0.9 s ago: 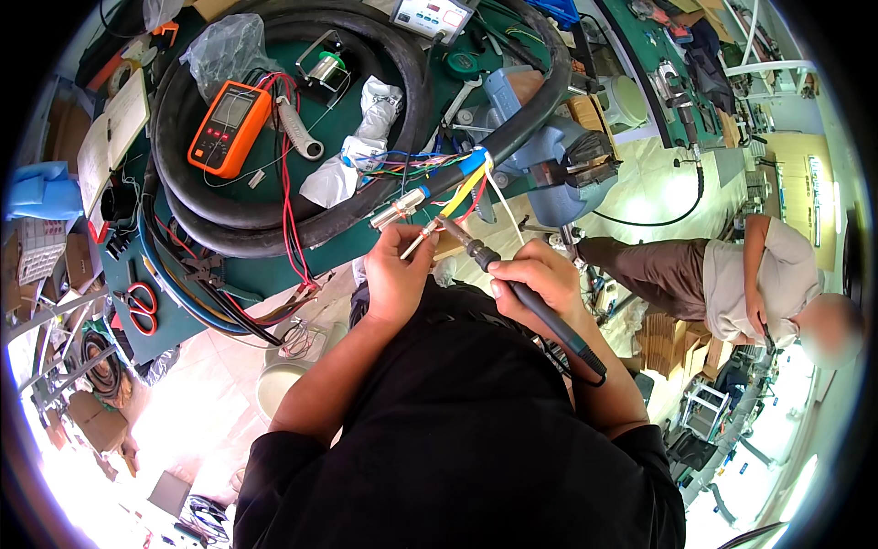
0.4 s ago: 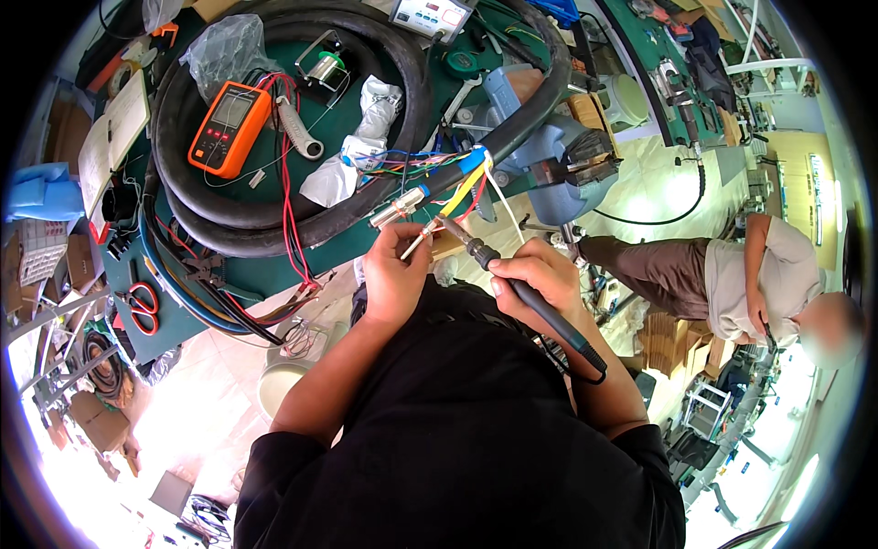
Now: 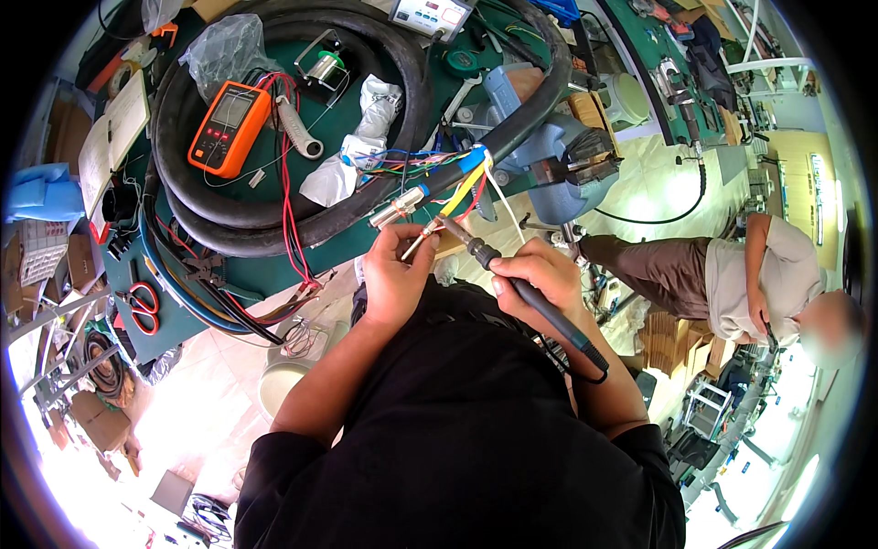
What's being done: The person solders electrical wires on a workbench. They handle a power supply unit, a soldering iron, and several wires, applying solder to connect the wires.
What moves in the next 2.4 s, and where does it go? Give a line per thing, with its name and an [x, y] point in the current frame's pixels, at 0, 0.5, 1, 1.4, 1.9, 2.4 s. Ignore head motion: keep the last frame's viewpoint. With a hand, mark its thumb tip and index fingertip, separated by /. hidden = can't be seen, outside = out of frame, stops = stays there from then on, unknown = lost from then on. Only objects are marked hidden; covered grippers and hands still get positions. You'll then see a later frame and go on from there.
black soldering iron: [521, 288] [538, 264] [518, 270] [567, 261] [625, 278] [658, 287]
left hand: [434, 240]/[419, 236] [428, 236]/[415, 234] [425, 235]/[413, 233] [411, 250]/[400, 229] [396, 8]/outside outside
right hand: [497, 279]/[497, 264] [510, 256]/[516, 243] [490, 262]/[493, 245] [545, 256]/[558, 237] [621, 278]/[630, 265] [660, 287]/[660, 286]

